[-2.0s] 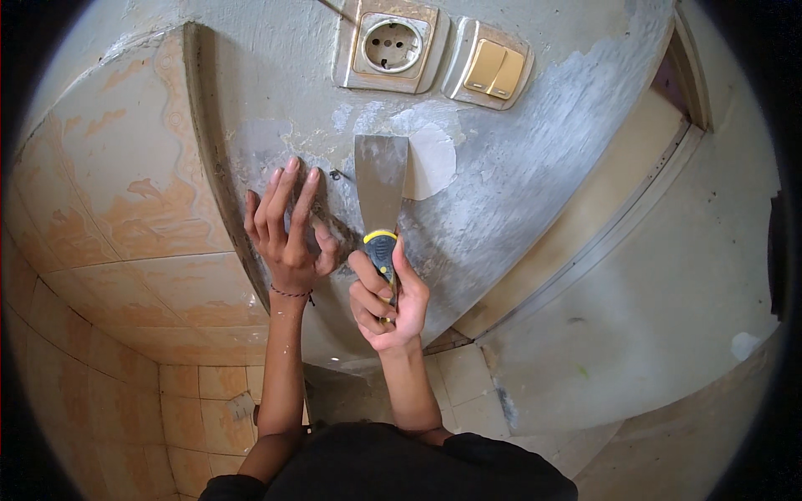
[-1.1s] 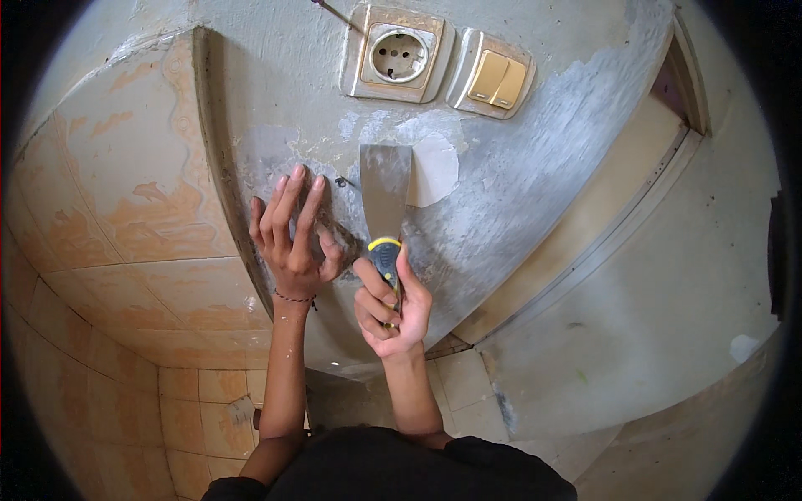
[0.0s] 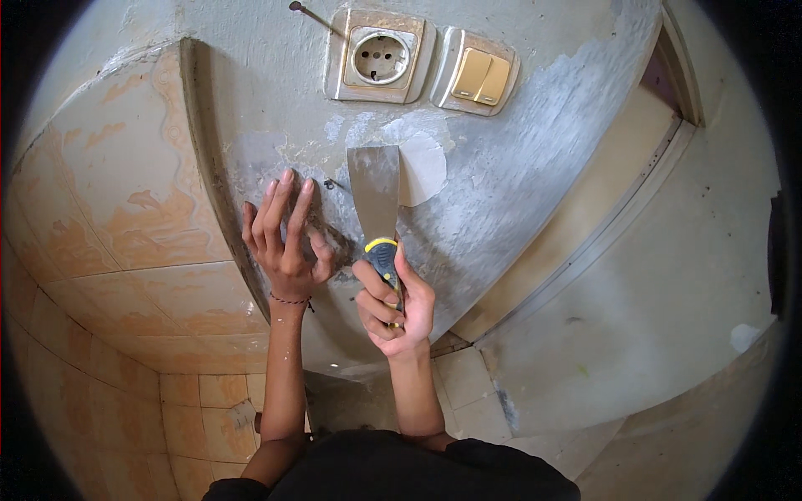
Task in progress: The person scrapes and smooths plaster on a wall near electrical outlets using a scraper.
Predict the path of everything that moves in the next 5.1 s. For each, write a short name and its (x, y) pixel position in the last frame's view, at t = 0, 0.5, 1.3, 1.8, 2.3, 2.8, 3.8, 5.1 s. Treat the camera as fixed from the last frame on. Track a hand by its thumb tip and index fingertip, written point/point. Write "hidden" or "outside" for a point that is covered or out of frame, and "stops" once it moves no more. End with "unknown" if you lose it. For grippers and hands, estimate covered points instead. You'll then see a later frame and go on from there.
right hand: (405, 245)/(384, 261) (401, 248)/(385, 232) (402, 246)/(387, 260) (403, 247)/(389, 265) stops

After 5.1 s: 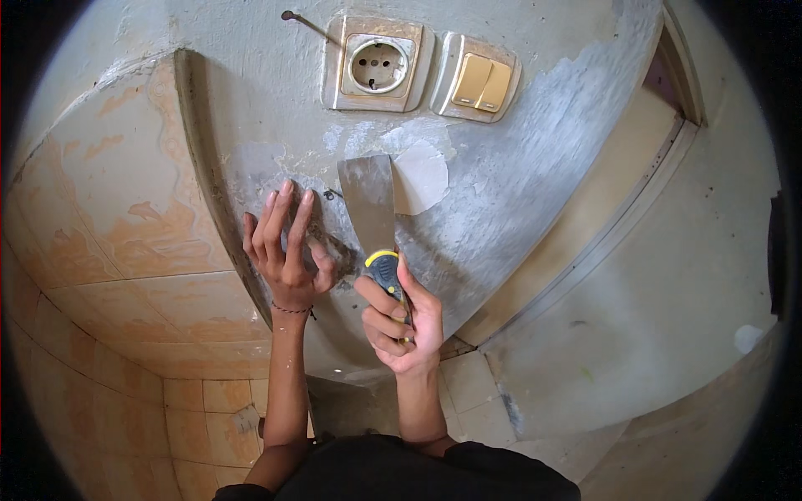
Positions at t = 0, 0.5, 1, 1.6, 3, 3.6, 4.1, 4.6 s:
right hand: (407, 257)/(386, 270) (411, 255)/(390, 272) (411, 258)/(392, 274) (413, 257)/(397, 266) (411, 253)/(395, 251) unknown

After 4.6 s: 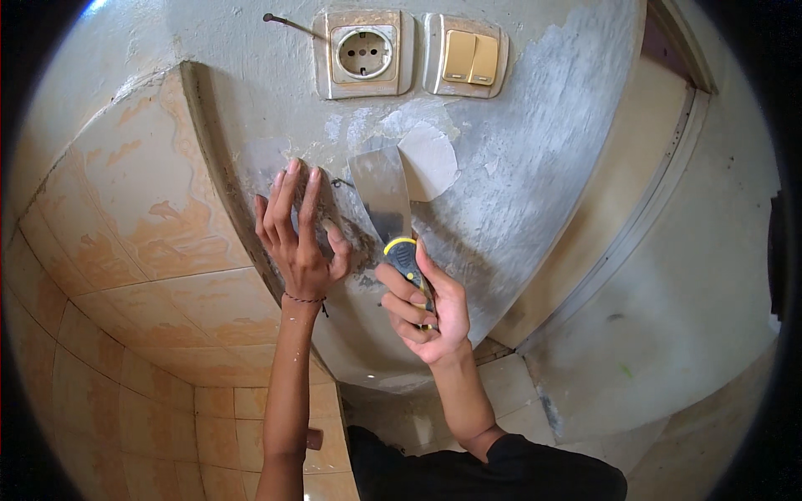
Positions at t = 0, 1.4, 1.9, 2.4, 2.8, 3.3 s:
right hand: (429, 238)/(412, 262) (431, 235)/(417, 263) (433, 231)/(418, 248) (433, 231)/(417, 235) (432, 229)/(415, 228) (435, 230)/(424, 239)

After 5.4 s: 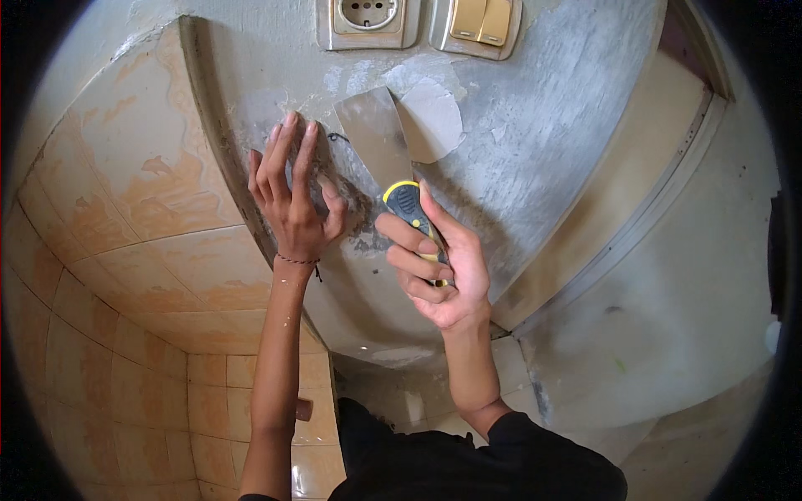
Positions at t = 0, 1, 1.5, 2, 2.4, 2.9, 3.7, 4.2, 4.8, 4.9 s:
metal scraper with grey and yellow handle: (397, 179) (396, 182) (393, 183) (387, 187) (385, 178) (387, 178) (383, 186) (385, 190) (379, 189) (378, 191)
right hand: (427, 188)/(415, 217) (426, 187)/(411, 215) (421, 191)/(403, 183) (417, 190)/(403, 206) (417, 187)/(407, 217) (421, 188)/(414, 224) (414, 198)/(409, 236) (414, 202)/(416, 251) (410, 199)/(396, 232) (411, 200)/(396, 230)

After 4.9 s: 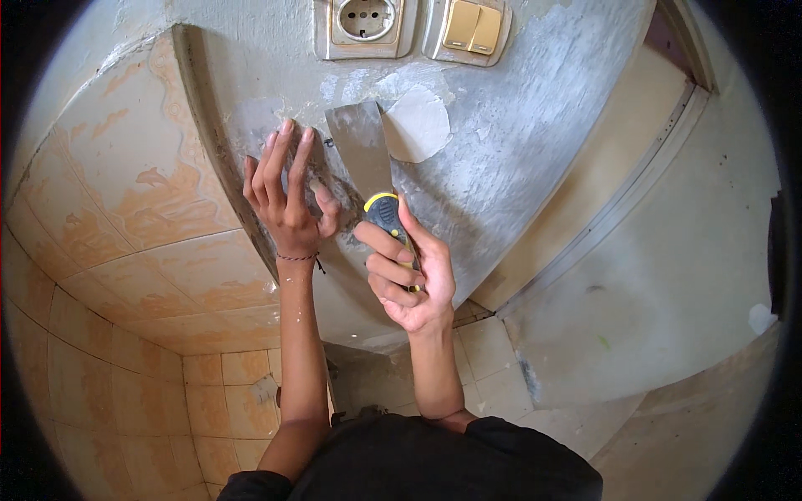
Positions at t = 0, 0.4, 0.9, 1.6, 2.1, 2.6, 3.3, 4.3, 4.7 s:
right hand: (408, 198)/(397, 226) (409, 194)/(400, 225) (409, 196)/(401, 225) (407, 190)/(395, 217) (405, 199)/(393, 226) (408, 197)/(395, 221) (407, 195)/(399, 216) (416, 198)/(412, 237) (416, 196)/(408, 232)

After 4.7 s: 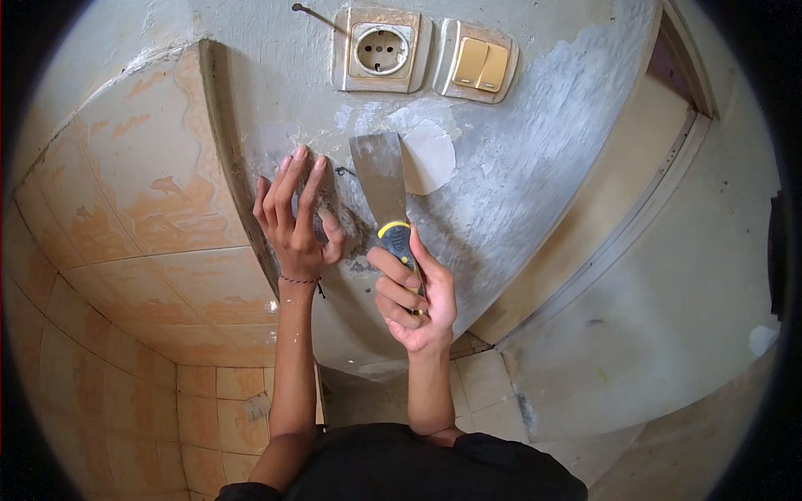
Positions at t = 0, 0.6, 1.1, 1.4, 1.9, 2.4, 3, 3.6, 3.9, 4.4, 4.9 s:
right hand: (419, 227)/(409, 262) (422, 231)/(411, 262) (423, 230)/(410, 259) (423, 228)/(407, 254) (416, 231)/(400, 260) (417, 231)/(399, 252) (419, 233)/(396, 253) (418, 231)/(399, 245) (416, 230)/(396, 245) (420, 230)/(403, 259) (423, 227)/(409, 236)

